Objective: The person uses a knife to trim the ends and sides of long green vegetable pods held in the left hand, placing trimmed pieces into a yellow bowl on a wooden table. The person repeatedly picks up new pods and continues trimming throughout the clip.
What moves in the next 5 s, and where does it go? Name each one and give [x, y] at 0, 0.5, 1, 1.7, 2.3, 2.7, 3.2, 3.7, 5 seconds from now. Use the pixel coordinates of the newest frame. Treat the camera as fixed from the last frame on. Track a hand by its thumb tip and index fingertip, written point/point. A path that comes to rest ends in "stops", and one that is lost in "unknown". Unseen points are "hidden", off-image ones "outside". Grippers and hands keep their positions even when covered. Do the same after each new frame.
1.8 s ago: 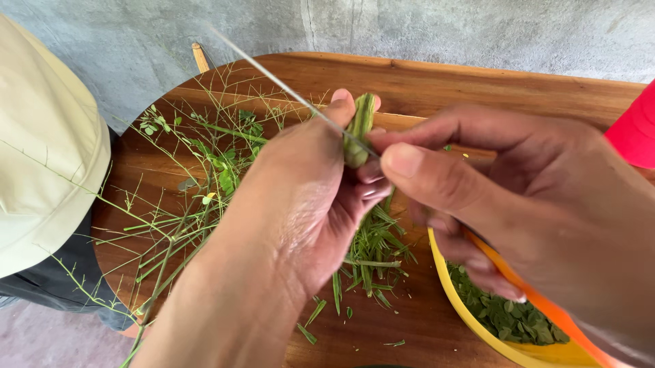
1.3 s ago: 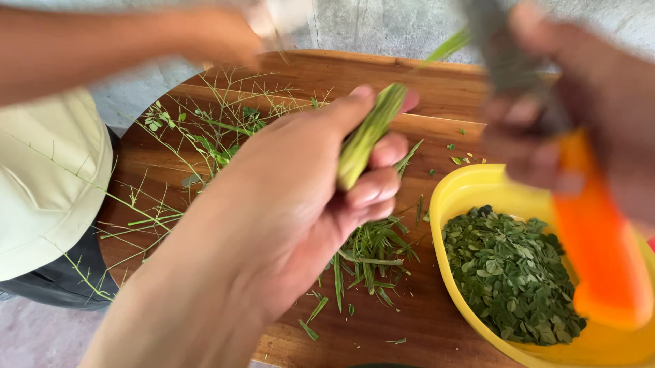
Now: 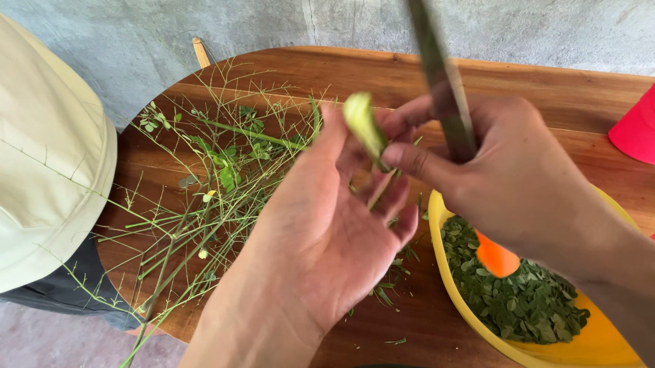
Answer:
orange-handled knife: [458, 133] [464, 196] [397, 180] [422, 195] [552, 111] [440, 198] [388, 211] [382, 207] [570, 100]
short green drumstick pod piece: [366, 130] [344, 136] [353, 127] [350, 125] [347, 153] [316, 178] [321, 147] [321, 144] [326, 166]
left hand: [337, 127]/[373, 140] [357, 119]/[377, 86] [346, 98]/[353, 70] [342, 67]/[348, 12] [349, 93]/[376, 43] [295, 124]/[335, 112] [293, 97]/[325, 89] [302, 107]/[317, 93] [320, 112]/[344, 97]
right hand: [400, 161]/[398, 140] [466, 102]/[393, 133] [392, 198]/[369, 131] [416, 169]/[383, 147] [518, 9]/[484, 50] [420, 152]/[394, 138] [363, 240]/[344, 169] [369, 238]/[342, 160] outside/[525, 77]

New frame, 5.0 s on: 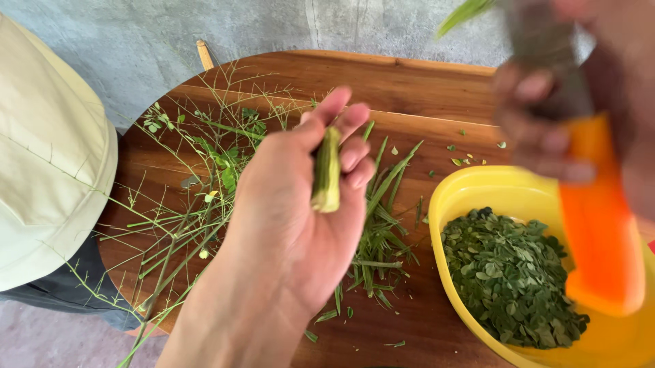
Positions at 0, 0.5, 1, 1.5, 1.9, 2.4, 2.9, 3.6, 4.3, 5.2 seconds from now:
orange-handled knife: [573, 107] [354, 199] [378, 209] [372, 210] [356, 190] [429, 206] [522, 120] [455, 189] [409, 208] [396, 220]
short green drumstick pod piece: [327, 170] [296, 183] [318, 144] [318, 149] [331, 152] [335, 161] [327, 178] [363, 136] [348, 145] [341, 153]
left hand: [323, 116]/[346, 102] [278, 140]/[291, 128] [303, 106]/[305, 107] [305, 101]/[302, 101] [318, 93]/[342, 100] [308, 95]/[362, 123] [296, 125]/[360, 145] [331, 112]/[351, 93] [312, 108]/[325, 104] [310, 106]/[337, 132]
right hand: outside/[528, 84] [376, 217]/[360, 160] [361, 232]/[337, 152] [355, 229]/[334, 167] [375, 202]/[359, 180] [401, 141]/[407, 194] [491, 26]/[469, 89] [449, 110]/[432, 156] [391, 235]/[369, 163] [387, 241]/[376, 203]

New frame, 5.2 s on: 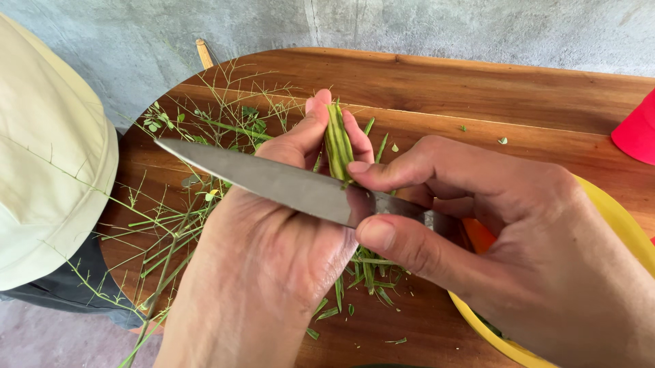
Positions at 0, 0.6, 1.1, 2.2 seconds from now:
orange-handled knife: [394, 212] [504, 127] [396, 189] outside
short green drumstick pod piece: [339, 145] [351, 178] [294, 195] hidden
left hand: [307, 98]/[335, 124] [325, 113]/[352, 114] [258, 177]/[274, 168] [379, 181]/[369, 184]
right hand: [385, 233]/[375, 195] [470, 24]/[459, 101] [338, 180]/[347, 182] outside

